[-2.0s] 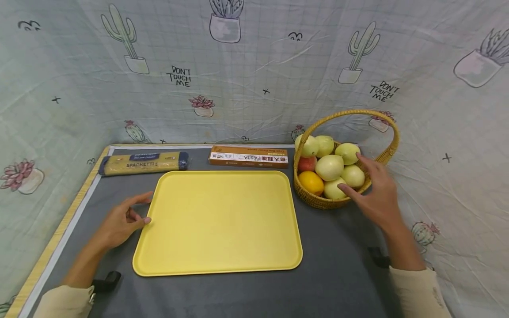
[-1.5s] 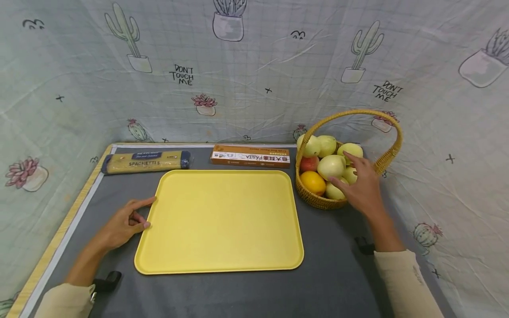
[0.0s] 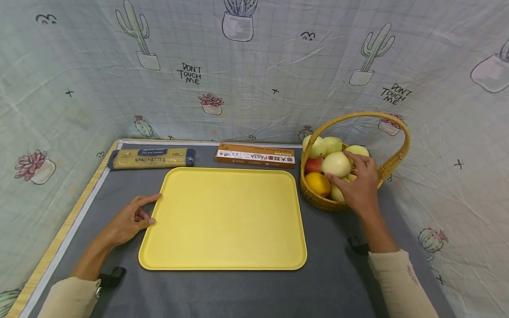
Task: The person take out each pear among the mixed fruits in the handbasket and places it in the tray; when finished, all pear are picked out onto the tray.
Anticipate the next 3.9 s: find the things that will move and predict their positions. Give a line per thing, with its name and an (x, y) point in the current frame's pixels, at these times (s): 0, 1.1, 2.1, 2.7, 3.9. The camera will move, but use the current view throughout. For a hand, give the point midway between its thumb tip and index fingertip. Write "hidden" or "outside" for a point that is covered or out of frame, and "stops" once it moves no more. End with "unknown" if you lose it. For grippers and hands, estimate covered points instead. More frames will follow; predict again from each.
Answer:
pale yellow-green pear: (336, 165) (300, 166) (253, 174) (226, 180) (187, 180)
right hand: (335, 163) (297, 165) (249, 174) (220, 180) (180, 178)

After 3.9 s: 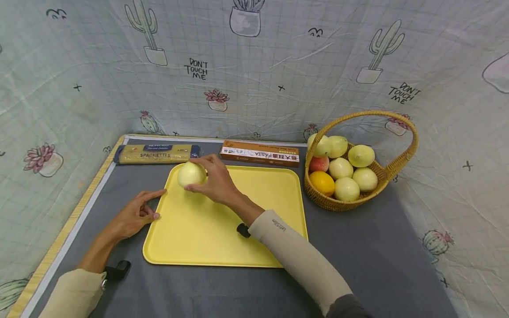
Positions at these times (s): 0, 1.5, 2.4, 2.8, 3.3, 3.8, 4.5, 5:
right hand: (185, 174) (183, 174) (189, 166) (197, 163) (217, 163) (249, 166) (301, 160) (324, 150)

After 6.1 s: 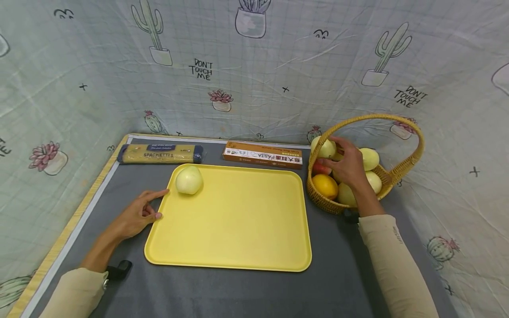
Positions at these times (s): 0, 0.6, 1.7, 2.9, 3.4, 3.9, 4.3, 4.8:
pale yellow-green pear: (323, 148) (327, 148) (347, 148) (287, 151) (261, 153) (242, 160) (228, 167) (220, 172)
right hand: (324, 149) (327, 148) (350, 150) (289, 154) (262, 155) (240, 161) (227, 167) (217, 171)

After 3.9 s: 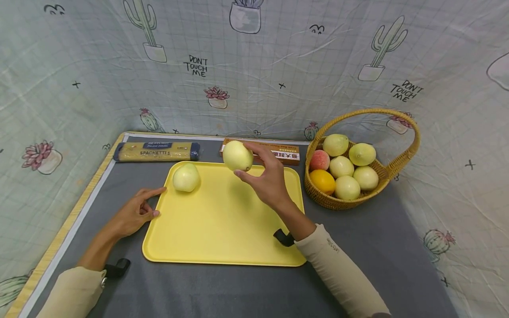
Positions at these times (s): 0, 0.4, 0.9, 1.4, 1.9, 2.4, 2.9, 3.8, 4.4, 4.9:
pale yellow-green pear: (238, 156) (225, 163) (216, 170) (213, 173) (214, 174) stops
right hand: (236, 158) (224, 164) (214, 168) (211, 171) (211, 173) (214, 175) (216, 175) (254, 165) (309, 164) (343, 156)

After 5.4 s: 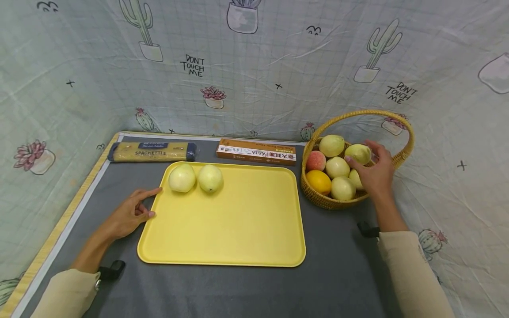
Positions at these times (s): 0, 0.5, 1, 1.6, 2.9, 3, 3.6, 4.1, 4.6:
pale yellow-green pear: (358, 155) (358, 154) (358, 155) (360, 152) (326, 155) (321, 156) (284, 157) (259, 163) (242, 168)
right hand: (356, 149) (358, 146) (358, 147) (359, 145) (323, 155) (318, 156) (280, 158) (252, 164) (235, 170)

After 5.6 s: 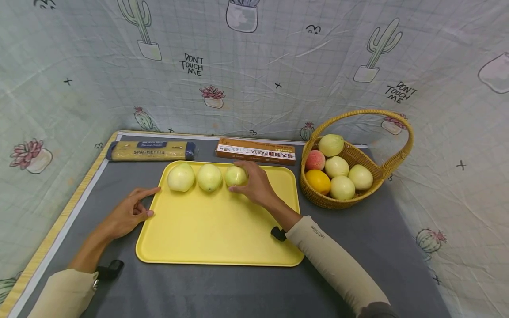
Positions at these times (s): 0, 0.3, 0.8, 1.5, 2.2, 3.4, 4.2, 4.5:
right hand: (229, 176) (230, 178) (231, 179) (242, 172) (290, 163) (333, 142) stops

